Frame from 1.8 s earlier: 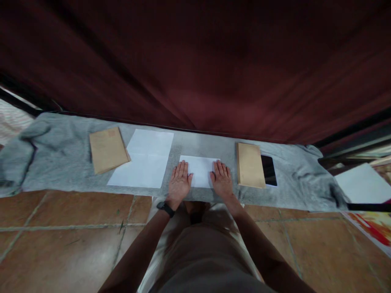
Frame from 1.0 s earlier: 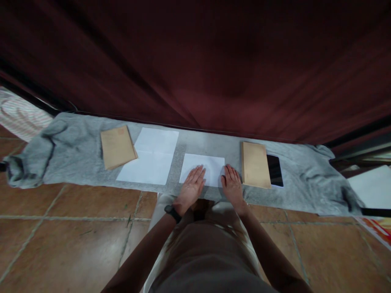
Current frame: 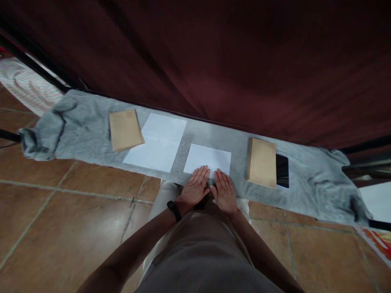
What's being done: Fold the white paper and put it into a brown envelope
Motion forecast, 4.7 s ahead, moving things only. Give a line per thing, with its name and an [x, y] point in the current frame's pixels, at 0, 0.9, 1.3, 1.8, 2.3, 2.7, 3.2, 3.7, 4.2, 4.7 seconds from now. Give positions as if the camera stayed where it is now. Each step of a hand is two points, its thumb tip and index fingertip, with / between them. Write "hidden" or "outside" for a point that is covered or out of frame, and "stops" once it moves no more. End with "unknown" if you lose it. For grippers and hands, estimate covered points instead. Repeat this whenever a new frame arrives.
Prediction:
folded white paper: [208, 162] [208, 162] [208, 162] [208, 162] [209, 161] [228, 155] [212, 158] [209, 161] stops
left hand: [210, 187]/[211, 172] [197, 186]/[197, 169] [212, 163]/[214, 151] [202, 161]/[201, 149] [202, 161]/[201, 150] [236, 185]/[234, 158] [203, 163]/[202, 161] [199, 163]/[196, 162] [195, 172]/[196, 163] [207, 186]/[211, 175]
right hand: [213, 187]/[215, 173] [221, 189]/[224, 175] [216, 171]/[217, 160] [229, 162]/[232, 155] [228, 162]/[228, 167] [243, 152]/[240, 158] [215, 163]/[209, 159] [213, 172]/[209, 163] [210, 172]/[207, 163] [210, 169]/[205, 162]

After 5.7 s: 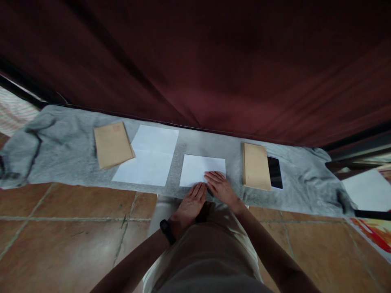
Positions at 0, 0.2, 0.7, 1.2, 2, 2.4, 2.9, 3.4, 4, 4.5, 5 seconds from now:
left hand: [202, 199]/[208, 190] [200, 201]/[208, 191] [201, 201]/[208, 191] [205, 194]/[208, 186] [200, 171]/[196, 159] [193, 170]/[187, 158] [192, 170]/[186, 158] [192, 170]/[186, 158] [209, 179]/[208, 165] [205, 177]/[201, 164] [193, 171]/[187, 160]
right hand: [209, 184]/[202, 178] [208, 177]/[201, 171] [207, 167]/[203, 160] [208, 181]/[203, 172] [209, 179]/[207, 169] [218, 179]/[221, 168] [226, 176]/[227, 172] [224, 176]/[225, 178] stops

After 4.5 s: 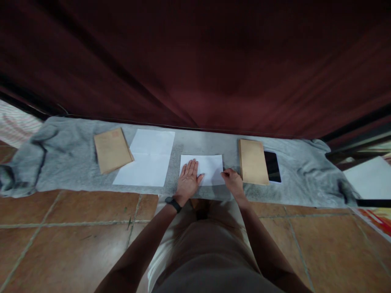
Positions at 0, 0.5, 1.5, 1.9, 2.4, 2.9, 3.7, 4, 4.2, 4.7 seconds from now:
left hand: [202, 175]/[198, 163] [190, 170]/[183, 160] [185, 181]/[185, 164] [189, 188]/[196, 184] [190, 180]/[191, 182] [190, 170]/[190, 173] [189, 166]/[187, 168] [189, 165]/[186, 165] stops
right hand: [223, 174]/[223, 174] [224, 172]/[223, 173] [210, 187]/[205, 186] [210, 194]/[207, 191] [219, 180]/[217, 182] [217, 172]/[217, 174] [216, 165]/[219, 169] [216, 164]/[219, 168] [216, 163]/[219, 167] [208, 169]/[207, 163]

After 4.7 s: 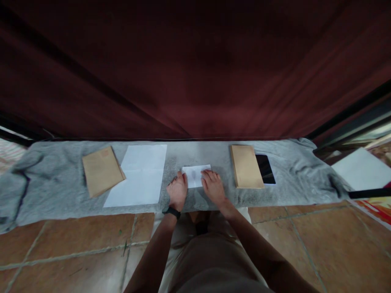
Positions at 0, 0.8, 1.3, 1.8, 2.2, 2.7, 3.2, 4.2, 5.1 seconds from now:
folded white paper: [197, 177] [196, 176] [197, 176] [196, 177] [196, 177] [199, 177] [202, 176] [201, 181] [206, 179]
left hand: [184, 176]/[180, 177] [201, 190]/[198, 178] [191, 188]/[188, 176] [196, 185]/[198, 172] [191, 181]/[187, 170] [191, 182]/[187, 170] [193, 186]/[190, 173] [209, 214]/[208, 198] [198, 187]/[198, 185]
right hand: [203, 179]/[202, 173] [200, 184]/[198, 173] [206, 181]/[209, 170] [201, 179]/[197, 170] [205, 175]/[203, 166] [207, 168]/[205, 165] [215, 175]/[212, 178] [206, 183]/[202, 174] [209, 194]/[204, 184]

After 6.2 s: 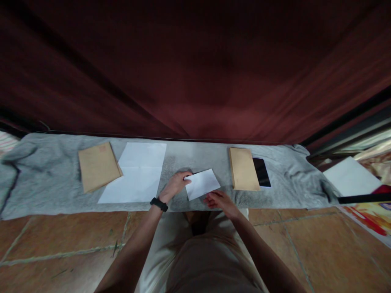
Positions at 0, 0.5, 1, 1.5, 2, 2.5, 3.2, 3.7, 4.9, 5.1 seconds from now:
left hand: [190, 182]/[193, 178] [191, 179]/[193, 172] [204, 211]/[200, 192] [197, 213]/[192, 194] [206, 213]/[203, 198] [206, 214]/[202, 199] [204, 212]/[203, 195] [209, 196]/[205, 181] [197, 192]/[197, 179] [200, 193]/[200, 181]
right hand: [208, 192]/[207, 199] [200, 202]/[197, 190] [203, 201]/[201, 188] [212, 202]/[214, 187] [198, 202]/[192, 192] [190, 189]/[186, 180] [207, 186]/[207, 174] [209, 187]/[211, 175] [205, 191]/[204, 180] [205, 192]/[203, 181]

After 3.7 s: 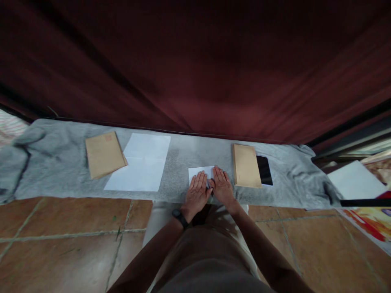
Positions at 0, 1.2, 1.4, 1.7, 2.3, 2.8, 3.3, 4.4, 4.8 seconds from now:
left hand: [210, 190]/[208, 175] [199, 186]/[200, 173] [202, 186]/[202, 175] [202, 187]/[203, 175] [203, 187]/[203, 176] [201, 185]/[200, 172] [205, 180]/[202, 167] [186, 194]/[188, 184] [100, 164]/[89, 166]
right hand: [211, 181]/[213, 169] [207, 184]/[206, 174] [206, 186]/[205, 175] [213, 184]/[213, 173] [219, 178]/[221, 174] [216, 175]/[216, 180] [217, 174]/[215, 177] [193, 178]/[191, 170] [193, 179]/[191, 169]

